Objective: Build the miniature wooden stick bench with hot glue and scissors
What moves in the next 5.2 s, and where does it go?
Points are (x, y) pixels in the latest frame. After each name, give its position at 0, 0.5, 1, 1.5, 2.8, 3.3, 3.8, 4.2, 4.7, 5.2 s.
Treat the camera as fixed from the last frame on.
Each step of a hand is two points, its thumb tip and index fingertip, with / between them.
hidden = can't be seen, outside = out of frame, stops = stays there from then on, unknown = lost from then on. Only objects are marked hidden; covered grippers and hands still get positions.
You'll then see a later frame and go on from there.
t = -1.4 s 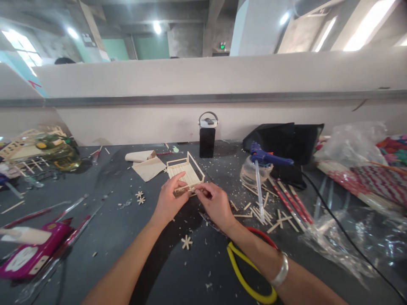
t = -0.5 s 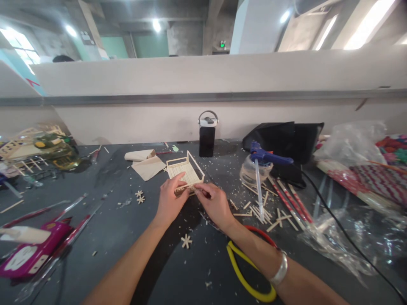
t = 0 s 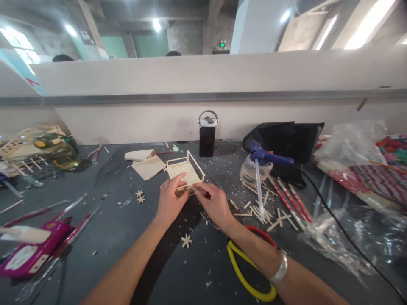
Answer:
scissors with red and yellow handles: (233, 241) (233, 241) (233, 241) (233, 241) (233, 241) (235, 241) (247, 221) (214, 209) (213, 213) (214, 213)
small wooden stick snowflake: (190, 190) (190, 189) (191, 188) (191, 188) (182, 187) (185, 192) (187, 193) (186, 196) (188, 198) hidden
left hand: (187, 189)/(187, 176) (188, 189)/(188, 176) (190, 188)/(188, 174) (190, 188)/(188, 172) (182, 190)/(183, 190) (183, 192)/(185, 190) (186, 193)/(189, 196) (183, 194)/(186, 196) (183, 197)/(185, 194) (184, 198)/(185, 196)
right hand: (197, 191)/(192, 187) (197, 190)/(193, 187) (198, 189)/(193, 188) (198, 189)/(193, 188) (216, 216)/(210, 203) (250, 256)/(231, 226) (241, 240)/(231, 212) (208, 213)/(204, 192) (203, 224)/(205, 205) (205, 224)/(204, 206)

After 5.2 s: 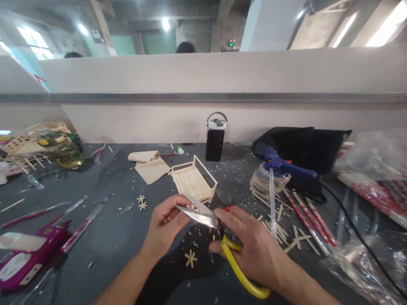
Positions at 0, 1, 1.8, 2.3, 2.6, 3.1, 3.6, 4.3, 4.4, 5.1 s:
left hand: (190, 213)/(192, 209) (192, 214)/(192, 210) (194, 218)/(194, 212) (196, 218)/(195, 212) (195, 218)/(195, 213) (196, 219)/(195, 213) (196, 220)/(196, 214) (197, 219)/(198, 215) (197, 216)/(198, 213) (188, 202)/(185, 197)
right hand: (213, 243)/(213, 221) (211, 236)/(213, 216) (213, 236)/(213, 214) (214, 237)/(213, 213) (218, 233)/(214, 213) (216, 233)/(213, 216) (217, 233)/(214, 216) (226, 231)/(215, 219) (225, 231)/(216, 224) (214, 229)/(213, 214)

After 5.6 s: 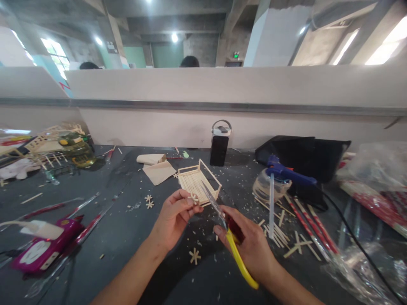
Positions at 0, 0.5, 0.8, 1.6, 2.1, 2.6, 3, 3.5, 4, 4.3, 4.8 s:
scissors with red and yellow handles: (228, 228) (224, 232) (225, 233) (248, 263) stops
blue hot glue gun: (286, 173) (286, 173) (286, 173) (286, 173) (286, 173) (281, 185) (277, 199) (261, 210) (256, 211) (256, 210) hidden
small wooden stick snowflake: (194, 199) (197, 203) (197, 205) (190, 200) (208, 209) (206, 206) stops
left hand: (195, 201)/(190, 202) (200, 209)/(194, 206) (200, 209)/(195, 207) (191, 200)/(187, 198) (209, 212)/(206, 208) (207, 211)/(205, 203) (208, 209)/(204, 204) (204, 207)/(200, 202) (205, 208)/(202, 204) stops
right hand: (217, 227)/(217, 211) (216, 232)/(213, 214) (216, 232)/(214, 215) (258, 276)/(242, 243) (303, 187)/(305, 158) unknown

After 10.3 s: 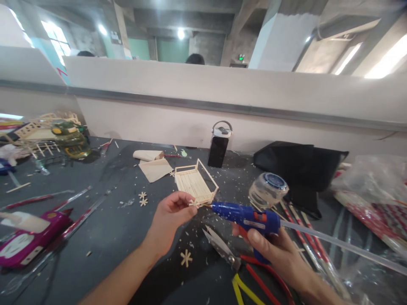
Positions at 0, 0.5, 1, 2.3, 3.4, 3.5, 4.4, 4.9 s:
blue hot glue gun: (252, 222) (253, 220) (253, 220) (252, 220) (251, 221) (250, 221) (294, 177) (278, 177)
left hand: (198, 208)/(194, 203) (200, 209)/(196, 205) (201, 210)/(197, 206) (198, 207)/(194, 202) (198, 208)/(195, 203) (198, 208)/(195, 203) (190, 203)/(187, 198) (193, 207)/(193, 203)
right hand: (248, 228)/(236, 230) (248, 227)/(239, 230) (248, 227)/(239, 226) (247, 228)/(238, 231) (244, 228)/(241, 232) (244, 228)/(240, 232) (281, 182)/(289, 177) (279, 177)/(282, 171)

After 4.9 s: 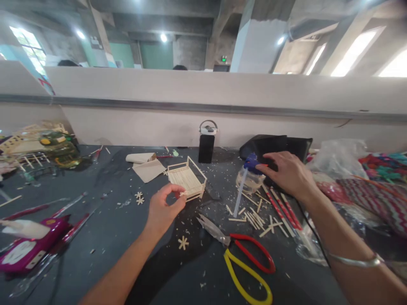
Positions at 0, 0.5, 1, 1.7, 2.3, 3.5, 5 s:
small wooden stick snowflake: (184, 194) (188, 200) (187, 200) (189, 198) (191, 191) (195, 189) (195, 190)
left hand: (185, 197)/(185, 194) (191, 202)/(194, 200) (191, 201)/(194, 199) (192, 200)/(193, 194) (194, 197)/(188, 172) (193, 192)/(192, 174) (192, 193)/(193, 176)
right hand: (256, 165)/(259, 160) (204, 201)/(196, 197) (200, 198)/(197, 200) (198, 196)/(196, 198) (202, 191)/(200, 195) (203, 192)/(203, 195) (203, 197)/(201, 196)

